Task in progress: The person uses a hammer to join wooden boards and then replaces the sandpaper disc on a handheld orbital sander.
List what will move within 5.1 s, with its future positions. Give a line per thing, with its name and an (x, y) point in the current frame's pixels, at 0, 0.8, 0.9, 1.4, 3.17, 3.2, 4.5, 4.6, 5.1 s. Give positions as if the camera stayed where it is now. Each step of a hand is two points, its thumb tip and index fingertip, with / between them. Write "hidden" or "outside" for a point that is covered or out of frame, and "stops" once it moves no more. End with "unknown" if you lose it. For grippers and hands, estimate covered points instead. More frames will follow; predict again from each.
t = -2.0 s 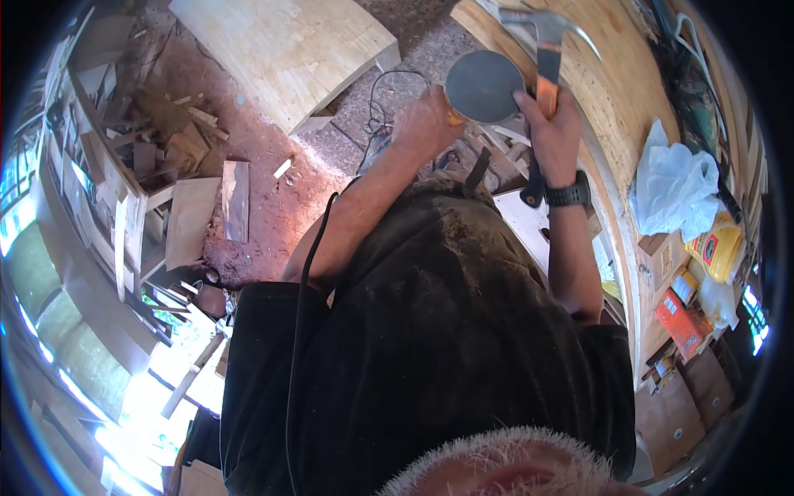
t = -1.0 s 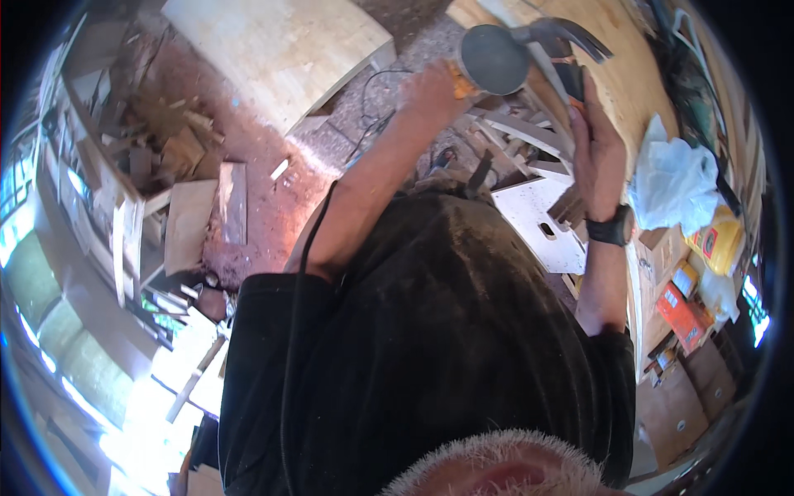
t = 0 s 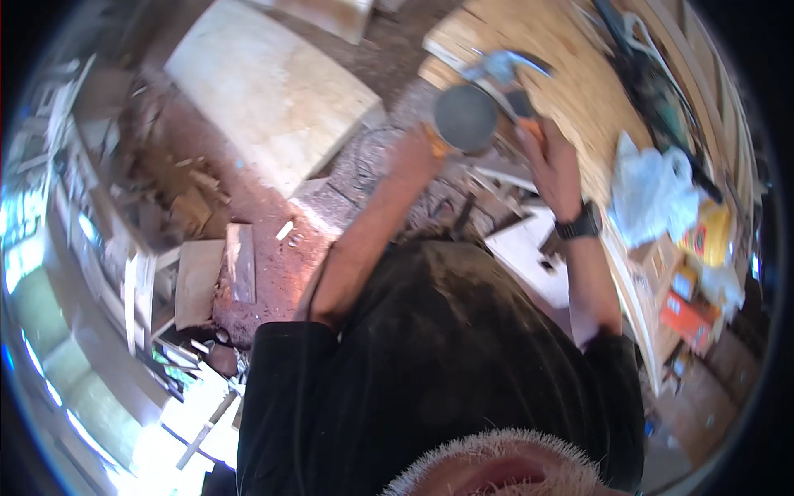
claw hammer with orange and black handle: (519, 104) (532, 78) (541, 90) (525, 118) (509, 121) (508, 119) (532, 126) (534, 126) (533, 133)
left hand: (445, 157)/(418, 130) (444, 162)/(417, 137) (442, 163)/(417, 136) (440, 161)/(411, 130) (454, 164)/(426, 138) (454, 164)/(426, 138) (461, 149)/(430, 126) (460, 149)/(428, 126) (470, 145)/(446, 122)
right hand: (522, 136)/(529, 118) (519, 111)/(527, 114) (535, 121)/(541, 108) (533, 147)/(531, 107) (497, 143)/(509, 133) (497, 141)/(508, 131) (551, 143)/(551, 110) (551, 143)/(550, 111) (548, 147)/(548, 116)

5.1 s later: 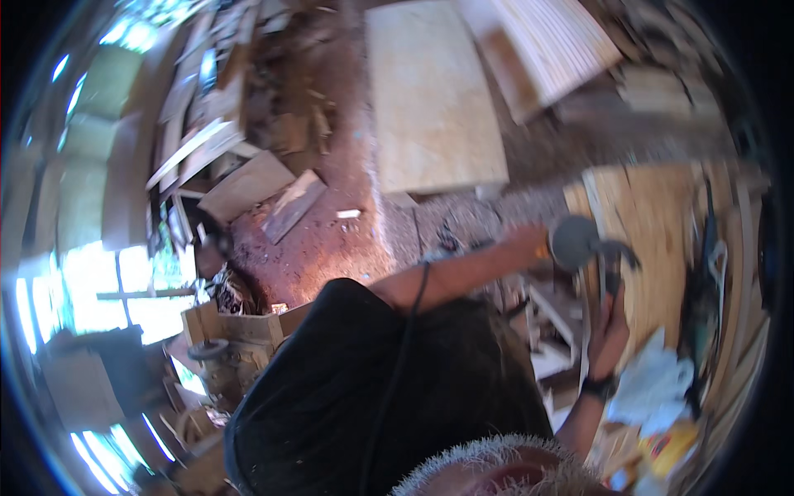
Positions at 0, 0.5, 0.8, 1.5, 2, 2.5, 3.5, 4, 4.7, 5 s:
claw hammer with orange and black handle: (612, 283) (623, 285) (631, 277) (628, 256) (615, 284) (658, 294) (638, 302) stops
orange angle grinder with sanding disc: (556, 244) (553, 243) (552, 241) (548, 240) (549, 241) (527, 233) (532, 230) (624, 240) (666, 348) (664, 309)
black power cord: (457, 236) (457, 236) (457, 236) (457, 236) (457, 236) (457, 236) (457, 236) (457, 236) (472, 251) (474, 235)
left hand: (555, 264)/(550, 236) (530, 259)/(527, 222) (526, 257)/(525, 222) (525, 253)/(523, 221) (528, 254)/(526, 219) (513, 254)/(514, 232) (547, 212)/(553, 213) (505, 294)/(513, 277) (448, 144)/(455, 142) (438, 165)/(441, 165)
right hand: (609, 302)/(623, 281) (603, 311)/(622, 287) (608, 301)/(629, 278) (607, 282)/(625, 257) (599, 310)/(618, 285) (645, 310)/(662, 304) (512, 266)/(513, 254) (614, 267)/(609, 232) (621, 363)/(637, 353) (628, 334)/(630, 330)

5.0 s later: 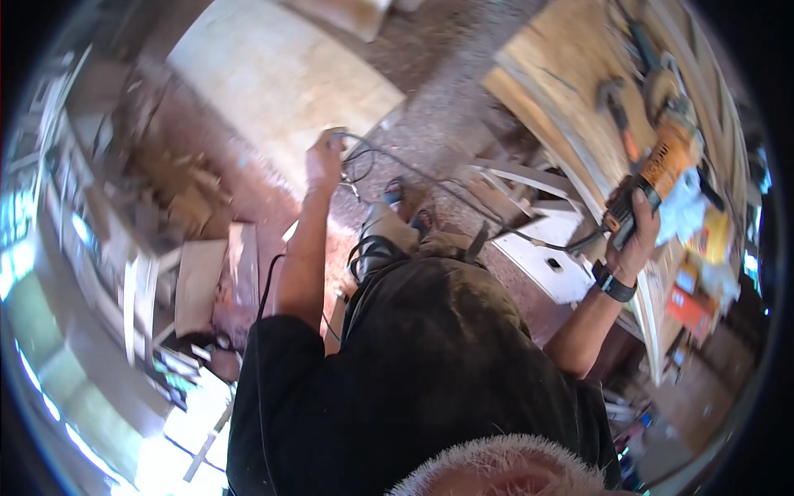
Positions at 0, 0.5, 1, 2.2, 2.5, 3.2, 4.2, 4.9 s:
orange angle grinder with sanding disc: (664, 161) (622, 113) (618, 72) (648, 102) (644, 97) (643, 110) stops
black power cord: (416, 171) (430, 218) (466, 205) (477, 194) (458, 198) (505, 212) (592, 201) (532, 183)
left hand: (337, 141)/(339, 137) (339, 221)/(337, 222) (367, 227)/(357, 218) (422, 207)/(417, 202) (446, 202)/(441, 197) (507, 224)/(502, 195) (491, 200)/(490, 173) unknown
right hand: (636, 192)/(632, 182) (593, 142)/(604, 136) (606, 115)/(636, 105) (648, 140)/(667, 118) (651, 146)/(663, 118) (527, 213)/(520, 188) (653, 218)/(654, 200) (630, 208)/(638, 194)

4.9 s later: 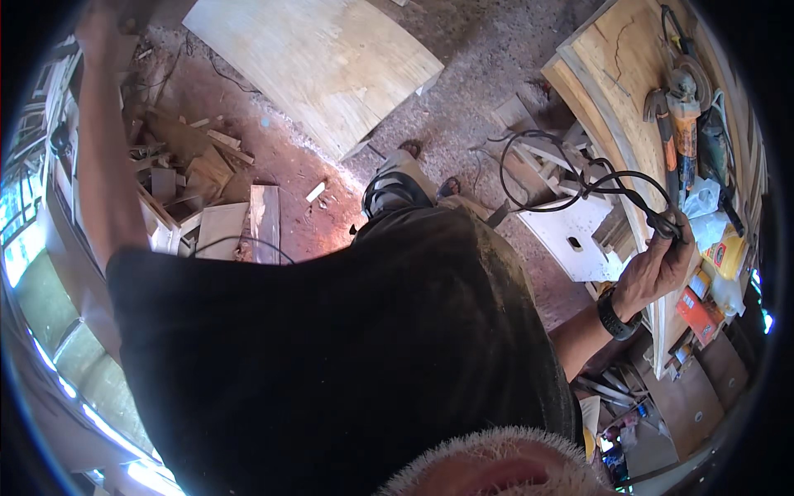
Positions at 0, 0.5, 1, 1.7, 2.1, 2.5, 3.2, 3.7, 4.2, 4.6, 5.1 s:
black power cord: (589, 186) (570, 181) (603, 244) (628, 226) (624, 241) (663, 294) (637, 353) (618, 256) (641, 278) (639, 348) (655, 332)
right hand: (668, 224)/(675, 211) (651, 195)/(659, 178) (692, 272)/(693, 239) (605, 228)/(601, 206) (579, 237)/(586, 222) (678, 293)/(668, 288) (662, 330)/(660, 323) (604, 249)/(604, 227) (666, 312)/(667, 304) (658, 385)/(659, 380) (661, 334)/(664, 326)

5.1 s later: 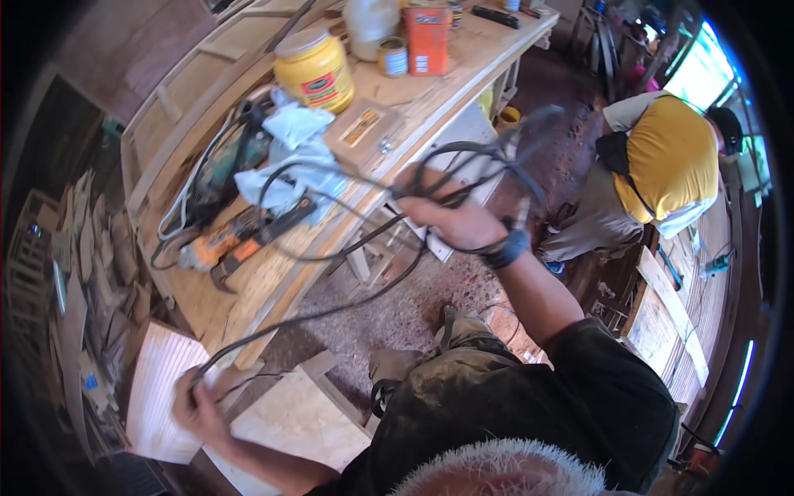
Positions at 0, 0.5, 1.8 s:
black power cord: (416, 205) (244, 182) (266, 236)
left hand: (198, 379)/(192, 369) (36, 224)/(32, 199) (209, 209)/(185, 196)
right hand: (404, 207)/(398, 196) (231, 200)/(243, 186) (457, 13)/(464, 5)

